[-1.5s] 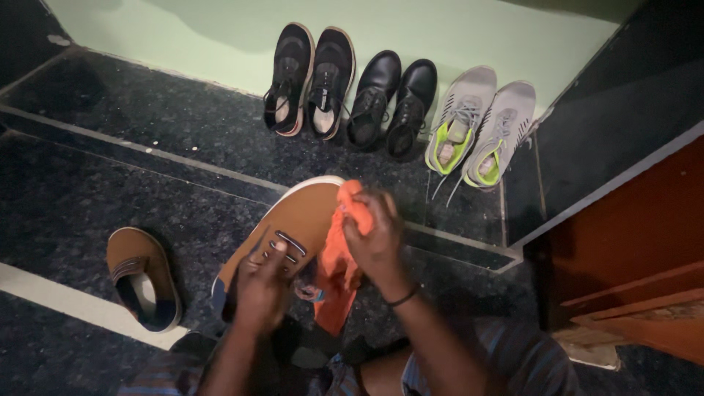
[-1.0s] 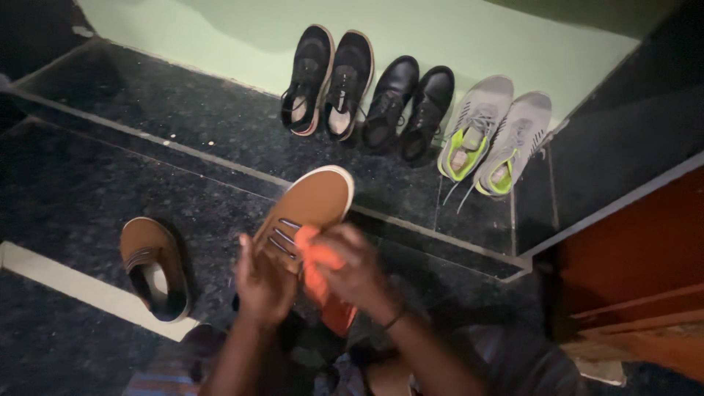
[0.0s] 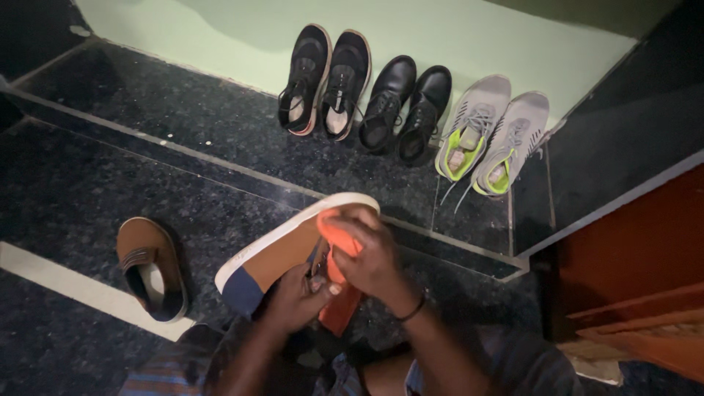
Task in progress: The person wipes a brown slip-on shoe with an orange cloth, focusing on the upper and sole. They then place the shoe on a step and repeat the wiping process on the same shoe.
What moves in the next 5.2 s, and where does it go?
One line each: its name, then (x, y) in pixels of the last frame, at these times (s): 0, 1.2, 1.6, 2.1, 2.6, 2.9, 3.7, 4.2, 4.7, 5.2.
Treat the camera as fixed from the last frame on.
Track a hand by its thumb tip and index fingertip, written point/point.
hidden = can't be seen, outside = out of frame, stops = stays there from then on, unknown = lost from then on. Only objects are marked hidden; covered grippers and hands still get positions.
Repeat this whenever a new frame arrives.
brown slip-on shoe: (288, 251) (285, 217) (309, 226) (325, 224) (329, 223) (313, 232) (298, 223) (280, 224) (271, 228) (312, 240)
orange cloth: (340, 259) (307, 283) (344, 256) (363, 253) (367, 248) (342, 254) (322, 283) (316, 295) (324, 284) (342, 277)
left hand: (338, 288)/(331, 274) (202, 232)/(271, 206) (258, 230)/(301, 215) (337, 264)/(335, 252) (340, 270)/(336, 256) (288, 241)/(307, 230) (270, 223)/(296, 217) (251, 221)/(273, 210) (249, 226)/(267, 209) (317, 241)/(323, 231)
right hand: (340, 246)/(331, 217) (300, 276)/(300, 260) (352, 220)/(375, 188) (373, 206)/(376, 193) (373, 209)/(385, 179) (343, 239)/(338, 220) (318, 262)/(302, 247) (312, 283)/(298, 267) (323, 288)/(311, 253) (339, 263)/(335, 236)

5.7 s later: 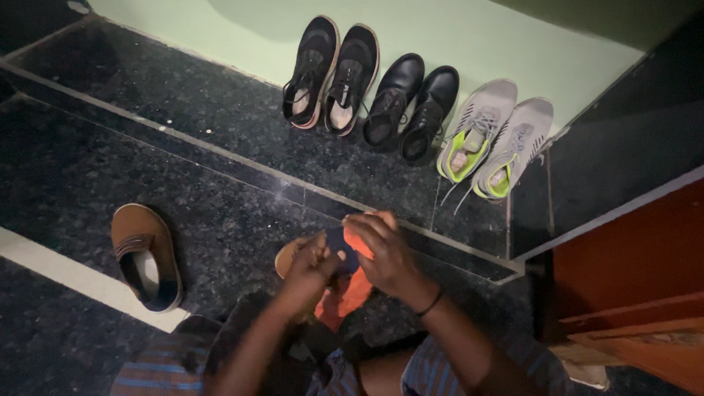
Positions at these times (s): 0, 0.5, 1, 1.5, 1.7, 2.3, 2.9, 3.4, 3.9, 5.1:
brown slip-on shoe: (324, 251) (335, 252) (315, 231) (333, 245) (330, 254) (335, 273) (317, 240) (323, 243) (330, 232) (331, 232)
orange cloth: (349, 280) (357, 271) (331, 269) (351, 269) (357, 269) (357, 269) (342, 275) (345, 264) (346, 268) (368, 278)
left hand: (341, 253)/(345, 239) (338, 263)/(347, 244) (308, 237)/(306, 219) (334, 256)/(338, 233) (324, 263)/(336, 237) (327, 275)/(345, 251) (312, 233)/(322, 222) (308, 230)/(311, 229) (300, 232)/(321, 244) (339, 250)/(338, 227)
right hand: (360, 251)/(347, 221) (357, 246)/(343, 228) (339, 274)/(323, 251) (367, 243)/(356, 222) (368, 253)/(355, 238) (368, 262)/(350, 249) (349, 277)/(333, 252) (357, 256)/(347, 233) (359, 253)/(351, 224) (383, 231)/(377, 211)

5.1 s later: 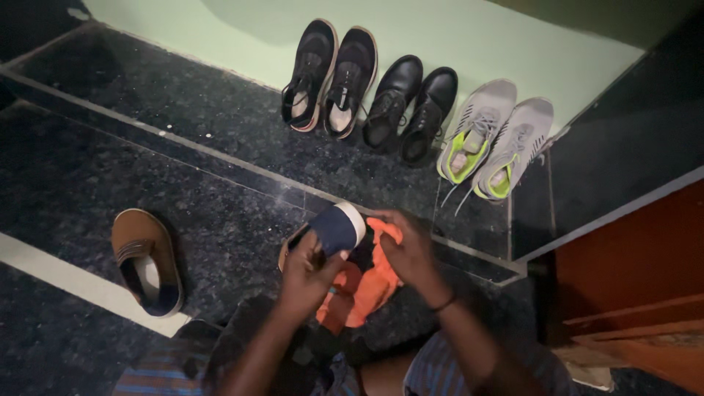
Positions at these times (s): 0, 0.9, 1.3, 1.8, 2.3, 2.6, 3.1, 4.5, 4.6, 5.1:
brown slip-on shoe: (330, 234) (317, 203) (349, 207) (358, 201) (342, 204) (334, 197) (315, 158) (268, 24) (266, 22) (270, 28)
orange cloth: (368, 280) (373, 300) (372, 302) (357, 301) (351, 306) (350, 304) (345, 287) (289, 225) (290, 231) (285, 262)
left hand: (339, 253)/(338, 230) (333, 281)/(344, 275) (343, 285)/(351, 278) (325, 248)/(320, 224) (313, 243)/(307, 212) (303, 242)/(302, 212) (281, 213)/(283, 184) (249, 81)/(250, 61) stops
right hand: (383, 233)/(377, 213) (363, 240)/(351, 246) (360, 255)/(350, 248) (360, 245)/(353, 228) (345, 253)/(348, 225) (338, 253)/(342, 223) (326, 234)/(334, 204) (284, 199)/(288, 180) (283, 203)/(288, 187) (273, 244)/(273, 231)

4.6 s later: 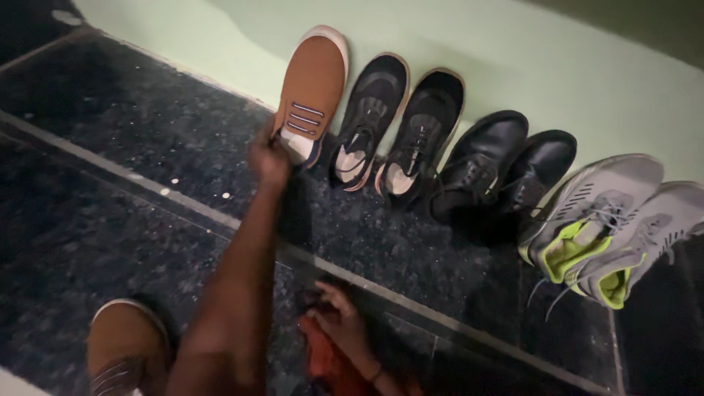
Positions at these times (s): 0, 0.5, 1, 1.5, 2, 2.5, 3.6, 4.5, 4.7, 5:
brown slip-on shoe: (310, 97) (313, 100) (310, 100) (311, 153) stops
brown slip-on shoe: (127, 354) (127, 354) (127, 354) (127, 354) (127, 354) (189, 302) (199, 319) (334, 333) (351, 333) (364, 335)
orange cloth: (321, 352) (309, 376) (306, 374) (317, 374) outside outside outside outside outside outside
left hand: (271, 141)/(274, 118) (274, 138)/(278, 118) (280, 147)/(277, 123) (269, 192)/(259, 171) (196, 375)/(196, 360) (202, 337)/(183, 330) (173, 387)/(178, 369) outside outside outside
right hand: (313, 311)/(317, 284) (294, 350)/(293, 330) (289, 358)/(291, 351) (309, 328)/(298, 321) (341, 349)/(343, 325) (366, 390)/(364, 364) outside outside outside outside

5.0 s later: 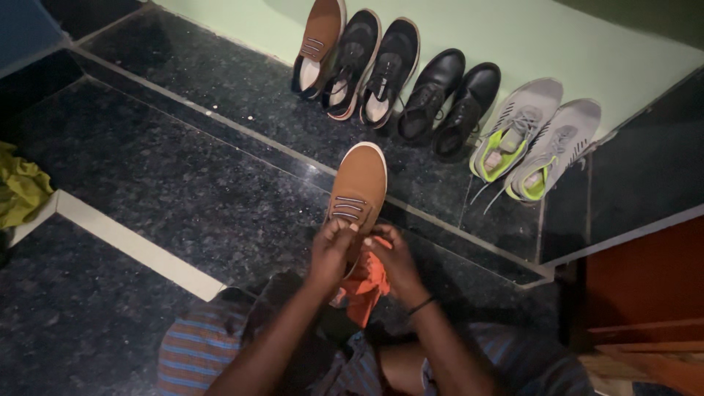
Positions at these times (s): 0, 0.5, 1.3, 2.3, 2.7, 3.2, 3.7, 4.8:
brown slip-on shoe: (355, 204) (357, 207) (344, 211) (349, 230) (354, 234) (340, 255) (351, 248) (364, 236)
orange cloth: (368, 280) (368, 287) (363, 285) (386, 237) (406, 232) (375, 244) (422, 243) (415, 245)
left hand: (353, 225)/(351, 237) (361, 236)/(363, 248) (349, 223)/(358, 221) (366, 243)/(377, 241) (394, 275)/(386, 236) (390, 303)/(382, 279) (403, 295)/(394, 242) (380, 267)/(378, 238)
right hand: (367, 241)/(369, 230) (366, 251)/(372, 230) (356, 260)/(365, 230) (388, 238)/(395, 208) (418, 225)/(420, 205) (370, 248)/(375, 226) (426, 214)/(428, 201) (427, 213)/(436, 199)

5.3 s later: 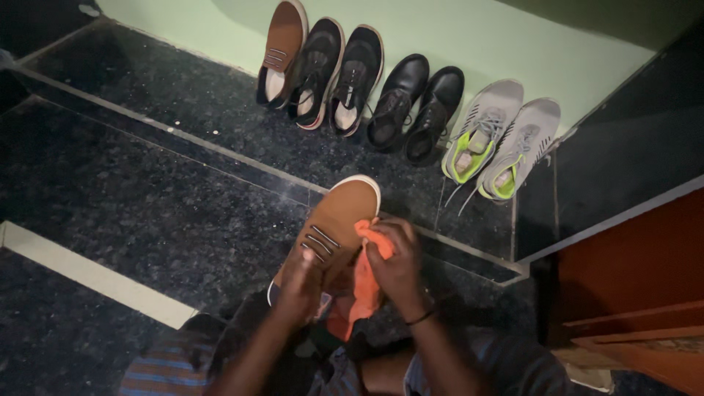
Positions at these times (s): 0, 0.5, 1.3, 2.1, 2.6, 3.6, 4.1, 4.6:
brown slip-on shoe: (328, 233) (312, 226) (322, 228) (342, 239) (330, 244) (306, 274) (313, 268) (301, 266)
orange cloth: (365, 273) (340, 291) (350, 284) (380, 269) (369, 272) (363, 254) (383, 259) (360, 264)
left hand: (308, 251)/(324, 230) (263, 228)/(308, 211) (269, 226)/(314, 218) (304, 244)/(338, 228) (298, 247)/(331, 230) (367, 311)/(362, 281) (373, 314)/(364, 253) (363, 312)/(357, 277)
right hand: (371, 242)/(373, 228) (336, 273)/(333, 258) (348, 260)/(348, 246) (402, 225)/(405, 214) (385, 235)/(386, 222) (354, 256)/(351, 242) (380, 237)/(380, 224) (347, 263)/(350, 248)

